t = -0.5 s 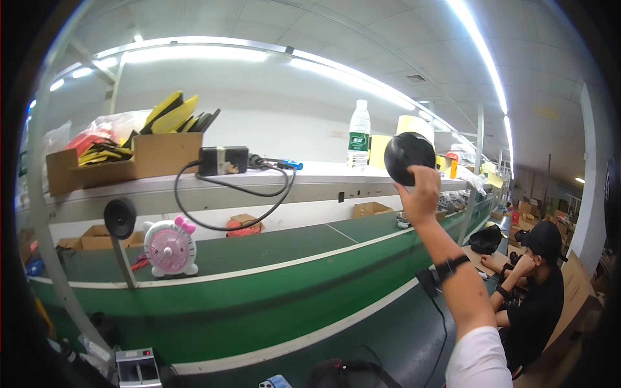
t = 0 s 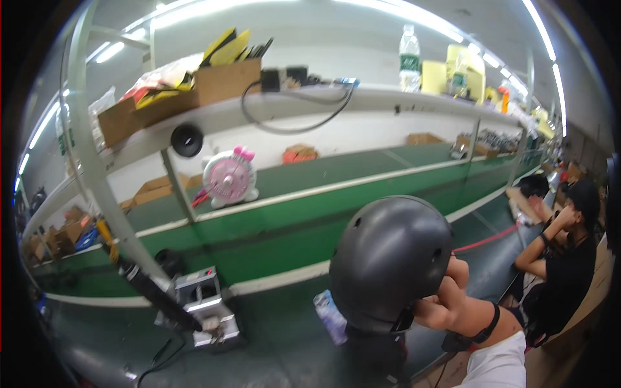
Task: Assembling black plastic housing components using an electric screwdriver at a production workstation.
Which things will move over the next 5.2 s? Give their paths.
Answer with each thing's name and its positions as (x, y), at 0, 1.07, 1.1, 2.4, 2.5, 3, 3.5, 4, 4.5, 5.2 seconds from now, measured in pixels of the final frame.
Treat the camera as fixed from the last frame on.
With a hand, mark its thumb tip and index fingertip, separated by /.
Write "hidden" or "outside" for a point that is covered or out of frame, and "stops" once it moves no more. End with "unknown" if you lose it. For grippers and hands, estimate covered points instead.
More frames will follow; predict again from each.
round black plastic housing: (391, 262) (233, 371) (235, 370) (249, 372) (249, 370) (258, 367) (254, 364) (252, 368) (249, 367) (248, 379)
black electric screwdriver: (155, 293) (155, 293) (155, 293) (155, 293) (155, 293) (163, 302) (119, 342) (131, 347) (126, 351) (152, 357)
left hand: outside (188, 366)/(220, 338) (189, 364)/(225, 337) outside/(205, 343) (193, 360)/(164, 319) (161, 290)/(150, 264) (91, 338)/(100, 302) (98, 343)/(119, 322) (104, 353)/(115, 328) (133, 359)/(128, 328)
right hand: (406, 294)/(407, 303) outside/(263, 374) outside/(261, 368) outside/(258, 343) outside/(258, 342) (265, 355)/(270, 349) (264, 350)/(264, 349) (268, 344)/(258, 356) (277, 355)/(255, 346) outside/(246, 362)

